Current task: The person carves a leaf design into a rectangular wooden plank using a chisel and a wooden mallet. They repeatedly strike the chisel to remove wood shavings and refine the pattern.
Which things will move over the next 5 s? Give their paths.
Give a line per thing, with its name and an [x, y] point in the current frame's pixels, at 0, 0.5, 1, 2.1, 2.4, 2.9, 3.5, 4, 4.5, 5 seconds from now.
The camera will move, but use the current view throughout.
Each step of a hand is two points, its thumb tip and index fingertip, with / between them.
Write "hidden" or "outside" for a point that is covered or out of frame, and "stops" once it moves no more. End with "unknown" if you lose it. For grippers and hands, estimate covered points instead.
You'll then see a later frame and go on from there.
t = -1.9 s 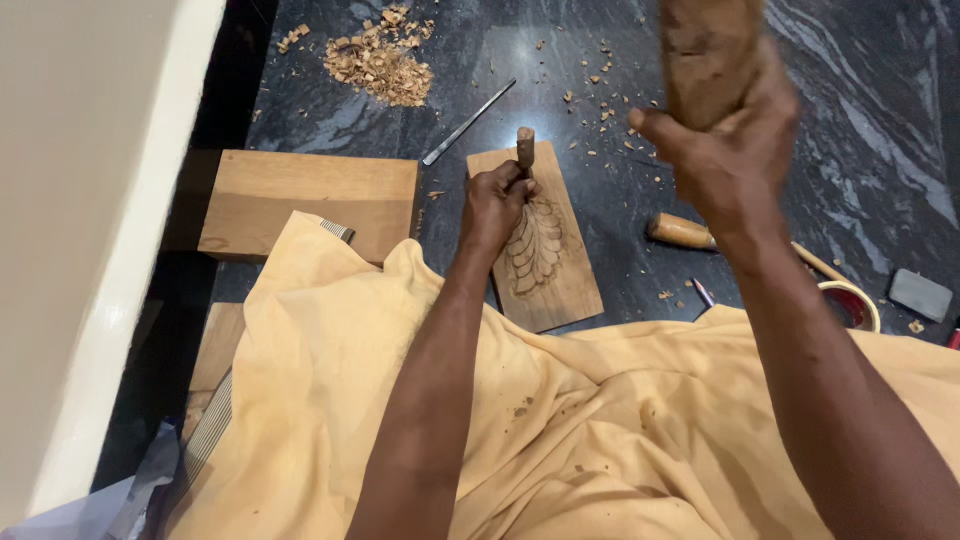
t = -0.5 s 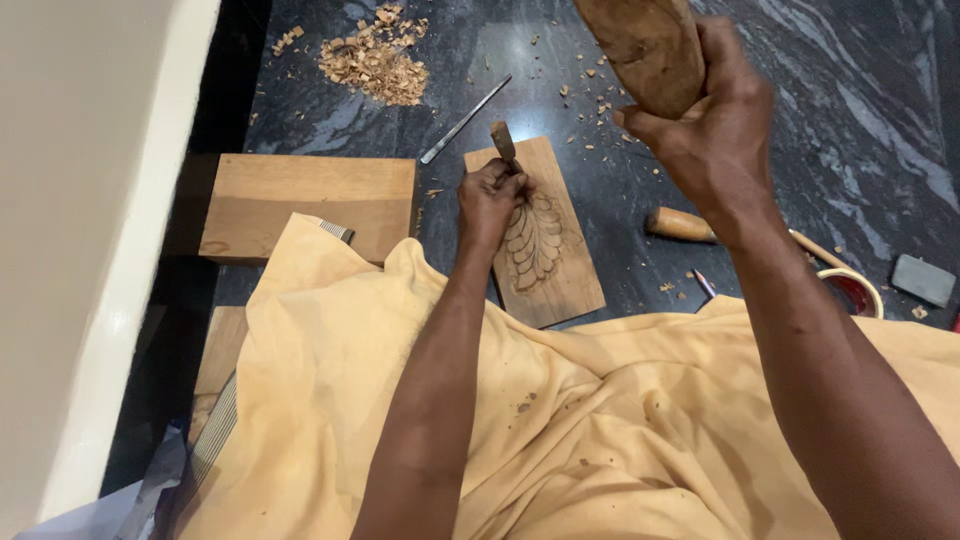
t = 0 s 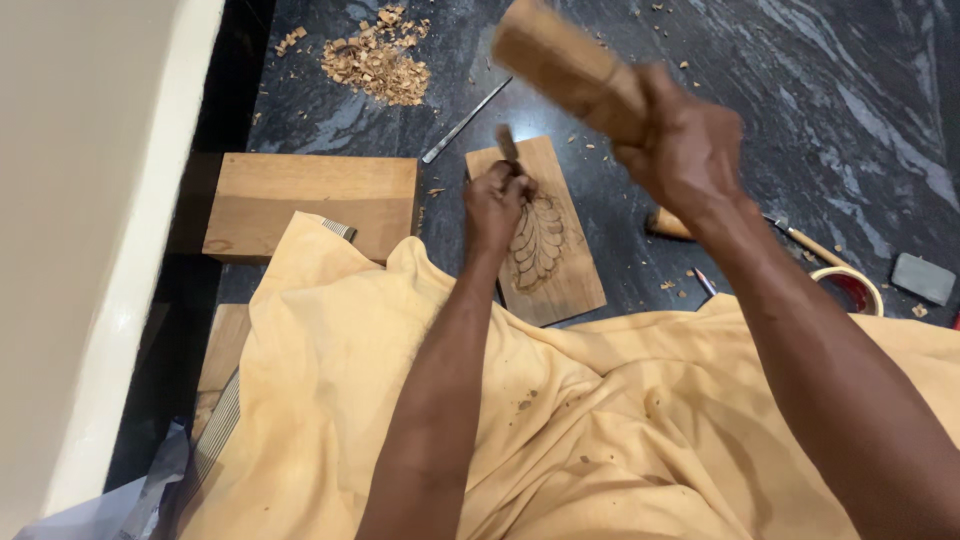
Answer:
wooden block mallet: [578, 72] [562, 68] [606, 53] [582, 76] [604, 37] [632, 44] [582, 72] [554, 138] [645, 52] [633, 69]
small carving chisel with dark handle: [511, 156] [526, 162] [515, 160] [508, 163] [522, 164] [512, 163] [516, 166] [539, 178] [521, 170] [512, 168]
left hand: [523, 179]/[529, 173] [529, 183]/[533, 180] [526, 181]/[531, 180] [526, 181]/[533, 180] [533, 185]/[539, 181] [530, 183]/[533, 181] [532, 183]/[540, 185] [544, 190]/[551, 189] [537, 186]/[542, 184] [531, 186]/[534, 180]
right hand: [620, 142]/[630, 81] [620, 136]/[623, 74] [631, 127]/[659, 40] [639, 140]/[634, 63] [642, 116]/[660, 9] [657, 112]/[683, 5] [645, 137]/[637, 54] [630, 150]/[594, 96] [668, 122]/[701, 7] [665, 152]/[695, 41]

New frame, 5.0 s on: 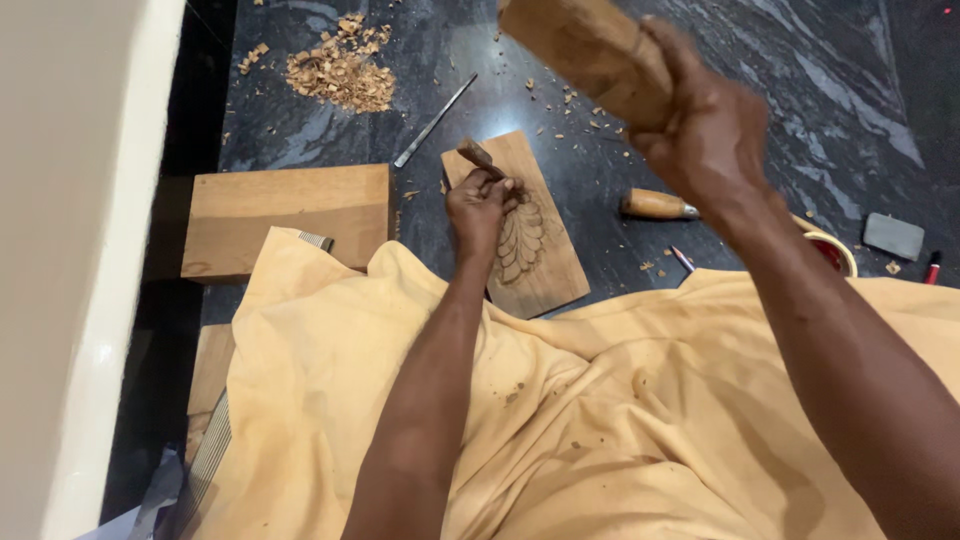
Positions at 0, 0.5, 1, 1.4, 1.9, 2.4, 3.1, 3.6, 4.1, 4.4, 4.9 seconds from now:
wooden block mallet: [593, 56] [586, 56] [614, 45] [615, 45] [600, 64] [647, 70] [604, 87] [622, 246] [628, 234] [668, 220] [668, 220]
small carving chisel with dark handle: [487, 165] [515, 164] [496, 159] [509, 155] [493, 154] [495, 152] [504, 150] [460, 157] [436, 137] [479, 138] [467, 181]
wooden plank with carved leaf: [518, 228] [518, 228] [518, 228] [518, 228] [518, 228] [518, 228] [518, 228] [518, 228] [518, 228] [523, 226] [544, 204]
left hand: [508, 181]/[510, 175] [521, 186]/[529, 180] [517, 179]/[519, 175] [524, 175]/[529, 173] [515, 168]/[519, 161] [514, 173]/[517, 169] [518, 171]/[524, 164] [486, 171]/[484, 164] [445, 154]/[452, 152] [464, 155]/[470, 155] [460, 183]/[459, 195]
right hand: [633, 137]/[651, 22] [612, 136]/[637, 23] [648, 121]/[677, 3] [628, 115]/outside [634, 150]/[655, 50] [650, 164]/[698, 59] [636, 173]/[654, 84] [600, 294]/[611, 275] [603, 275]/[642, 221] [497, 303]/[563, 225] [582, 255]/[555, 180]

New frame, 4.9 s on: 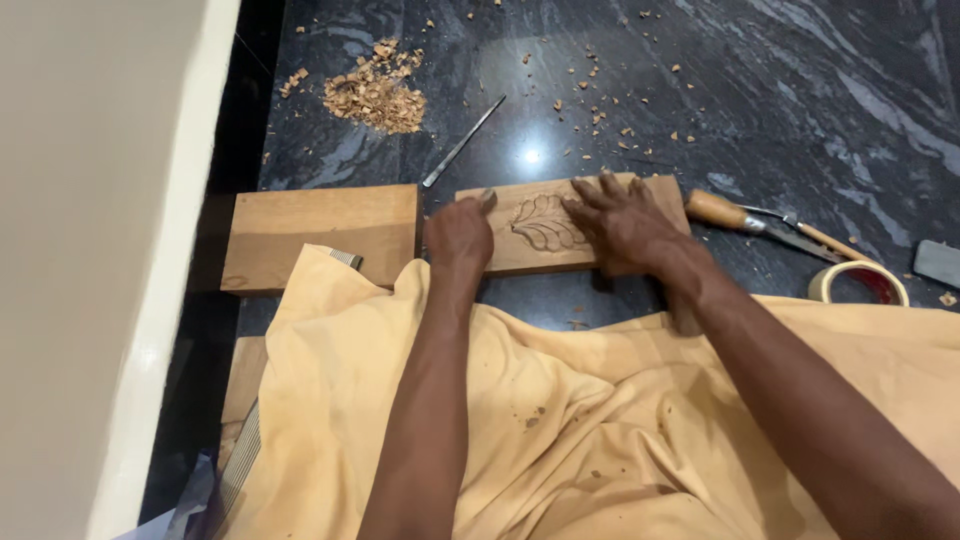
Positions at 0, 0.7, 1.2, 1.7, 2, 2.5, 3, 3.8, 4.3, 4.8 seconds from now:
wooden block mallet: [674, 247] [674, 247] [674, 247] [674, 247] [674, 247] [661, 257] [660, 261] [624, 229] [442, 182] [550, 115]
small carving chisel with dark handle: [483, 202] [474, 176] [490, 172] [461, 197] [435, 195] [477, 195] [455, 200] [465, 202] [481, 203] [480, 203]
wooden plank with carved leaf: [558, 225] [548, 231] [548, 231] [525, 246] [526, 238] stops
left hand: [476, 204]/[475, 216] [468, 198]/[466, 198] [467, 203]/[479, 197] [454, 219]/[451, 223] [459, 203]/[465, 201] [502, 210]/[502, 214] [480, 203]/[482, 202] [490, 206]/[494, 205] stops
right hand: [596, 277]/[569, 202] [777, 341]/[776, 334] [695, 275]/[690, 233] [594, 253]/[590, 209] [638, 246]/[632, 208] [656, 288]/[676, 241] [652, 294]/[690, 241] [656, 230]/[682, 174] [543, 157]/[506, 115] [567, 98]/[607, 64]

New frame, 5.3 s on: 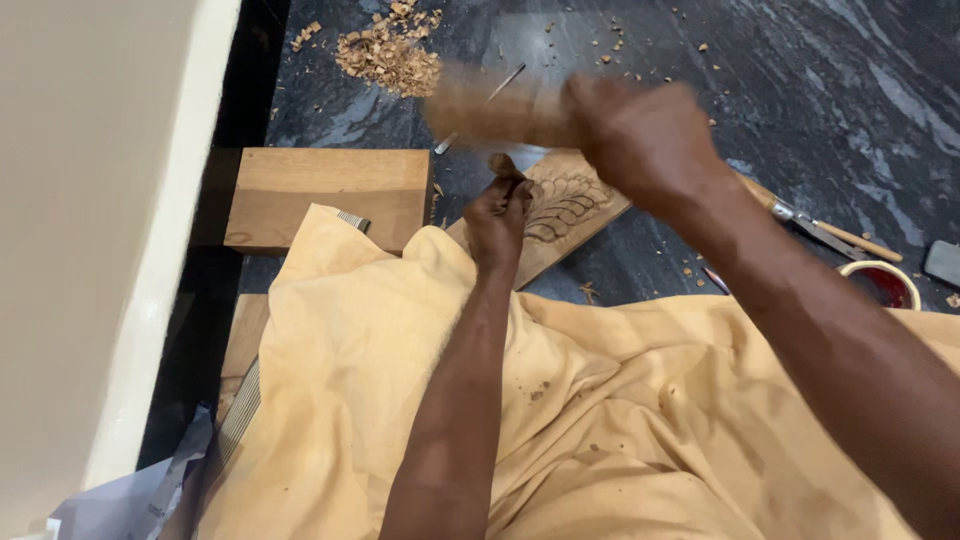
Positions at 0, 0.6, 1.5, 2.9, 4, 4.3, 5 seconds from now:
wooden block mallet: [510, 110] [665, 29] [620, 38] [631, 42] [622, 47] [605, 52] [552, 87]
right hand: [579, 127]/[588, 86] [603, 56]/[651, 11] [590, 90]/[624, 30] [629, 110]/[680, 38] [601, 95]/[628, 46] [620, 125]/[657, 74] [610, 135]/[624, 95]

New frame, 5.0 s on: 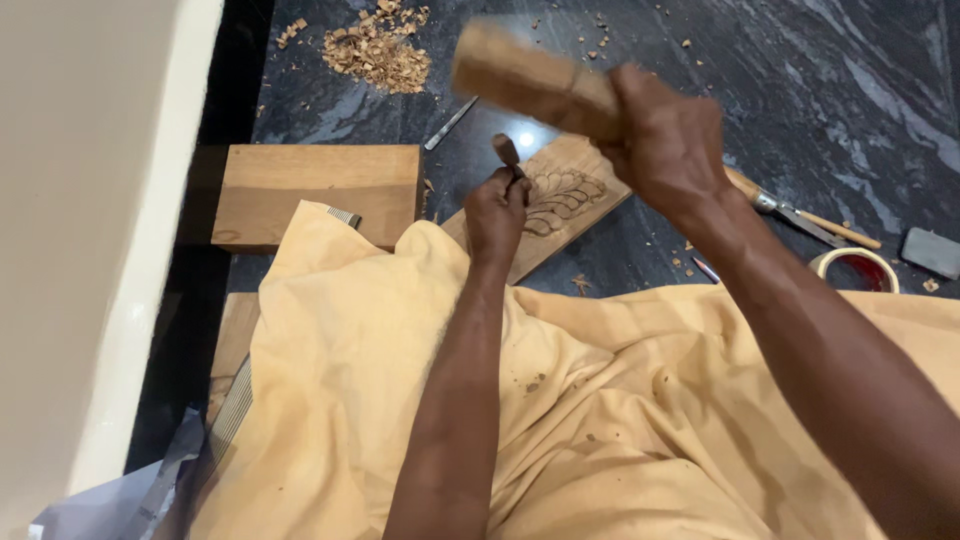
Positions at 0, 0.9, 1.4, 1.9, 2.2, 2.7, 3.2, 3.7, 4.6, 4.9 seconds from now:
wooden block mallet: [543, 83] [650, 219] [664, 212] [693, 126] [617, 40] [616, 40] [529, 134] [620, 32] [532, 52] [594, 59]
small carving chisel with dark handle: [511, 160] [476, 158] [494, 161] [502, 161] [512, 164] [508, 161] [519, 178] [512, 164] stops
left hand: [522, 178]/[523, 179] [505, 165]/[504, 165] [520, 172]/[523, 173] [526, 172]/[527, 173] [530, 176]/[528, 169] [527, 174]/[531, 172] [536, 178]/[538, 174] [532, 178]/[533, 175] [533, 179]/[536, 167] [534, 172]/[536, 168]
right hand: [600, 131]/[615, 90] [621, 279]/[645, 253] [627, 272]/[653, 255] [647, 224]/[692, 180] [608, 114]/[669, 64] [644, 110]/[687, 54] [611, 124]/[601, 101] [652, 92]/[685, 7] [605, 96]/[614, 54] [632, 134]/[669, 82]

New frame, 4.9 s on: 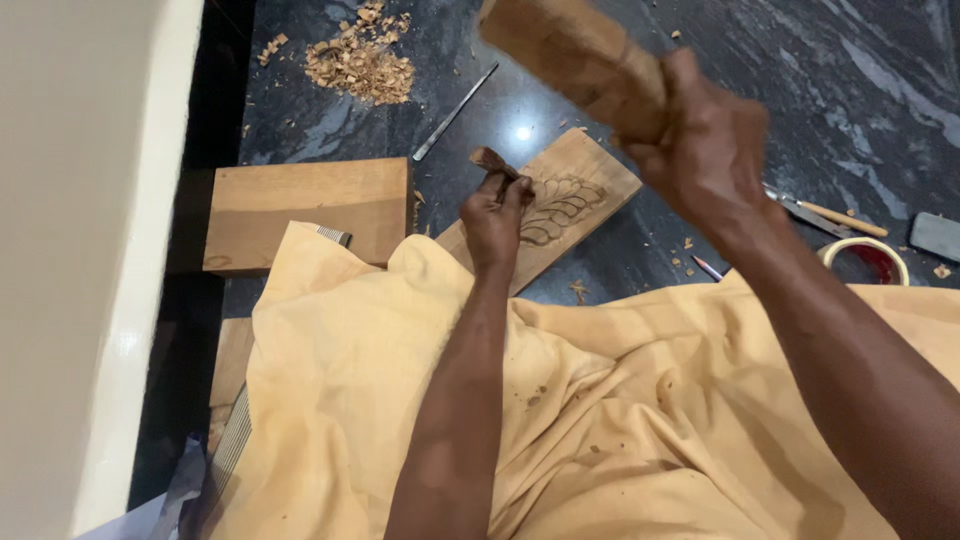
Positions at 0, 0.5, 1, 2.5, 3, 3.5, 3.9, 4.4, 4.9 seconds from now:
wooden block mallet: [578, 63] [655, 38] [651, 61] [582, 58] [651, 46] [600, 120] [628, 216] [636, 211] [685, 154]
small carving chisel with dark handle: [499, 168] [507, 167] [506, 160] [513, 158] [521, 160] [501, 159] [472, 163] [506, 162] [514, 162]
left hand: [523, 178]/[526, 174] [527, 180]/[526, 176] [525, 179]/[527, 181] [525, 181]/[527, 181] [529, 182]/[530, 177] [515, 183]/[517, 183] [506, 171]/[503, 165] [534, 177]/[534, 177] [538, 175]/[538, 176]
right hand: [621, 138]/[656, 84] [622, 80]/[667, 24] [640, 136]/[698, 84] [611, 137]/[647, 74] [620, 97]/[665, 24] [637, 199]/[665, 154] [613, 281]/[635, 259] [618, 276]/[640, 259] [652, 239]/[691, 199]

